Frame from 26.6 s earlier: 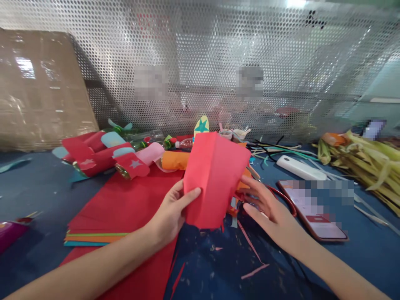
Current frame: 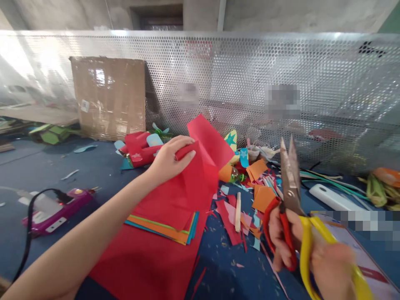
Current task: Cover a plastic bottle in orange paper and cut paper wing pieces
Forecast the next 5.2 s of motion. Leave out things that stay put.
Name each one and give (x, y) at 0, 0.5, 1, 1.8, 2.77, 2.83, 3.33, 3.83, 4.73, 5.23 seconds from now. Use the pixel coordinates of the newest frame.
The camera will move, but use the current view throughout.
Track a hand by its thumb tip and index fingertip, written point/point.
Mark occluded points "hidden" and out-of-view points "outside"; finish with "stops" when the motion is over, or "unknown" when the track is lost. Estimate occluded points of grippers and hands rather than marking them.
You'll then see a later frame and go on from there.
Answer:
red paper sheet: (203, 163) (192, 168) stops
scissors with red and yellow handles: hidden (285, 203) (281, 198) (284, 194) (277, 190) (276, 190) (271, 187) stops
long red paper strip: hidden hidden (272, 268) (248, 283) (249, 277) stops
white glue stick: (238, 212) (238, 212) (238, 212) (238, 212) (238, 212) (238, 212) (238, 212) (238, 212) (259, 205) (257, 176)
red and pink paper scraps: (231, 220) (231, 220) (231, 220) (231, 220) (231, 220) (231, 220) (231, 220) (231, 220) (235, 213) (248, 186)
left hand: (192, 151)/(194, 148) (179, 150)/(179, 148) (237, 202)/(236, 200) (239, 256)/(264, 260) (241, 258)/(256, 258) (241, 258)/(254, 256) (254, 291)/(259, 270) outside/(260, 299) outside outside/(253, 290)

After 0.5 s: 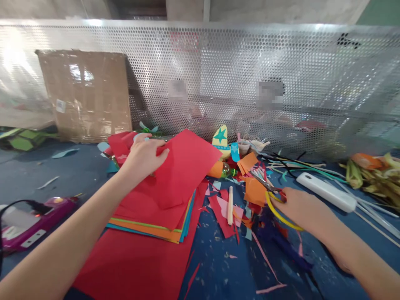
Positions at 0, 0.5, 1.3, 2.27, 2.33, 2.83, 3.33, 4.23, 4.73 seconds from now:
scissors with red and yellow handles: (274, 193) (270, 189) (273, 185) (266, 182) (265, 182) (259, 179) stops
long red paper strip: hidden (260, 258) (239, 274) (240, 269) stops
white glue stick: (231, 205) (231, 205) (231, 205) (231, 205) (231, 205) (231, 205) (231, 205) (249, 198) (247, 169)
red and pink paper scraps: (224, 213) (224, 213) (224, 213) (224, 213) (224, 213) (224, 213) (224, 213) (227, 208) (239, 180)
left hand: (167, 149)/(167, 147) (227, 197)/(226, 195) (231, 249)/(254, 250) (233, 251)/(247, 249) (233, 250)/(246, 247) (245, 281)/(249, 260) outside/(251, 287) outside/(249, 293) outside/(245, 280)
right hand: (271, 196)/(281, 201) (269, 193)/(277, 196) (275, 184)/(276, 181) unknown

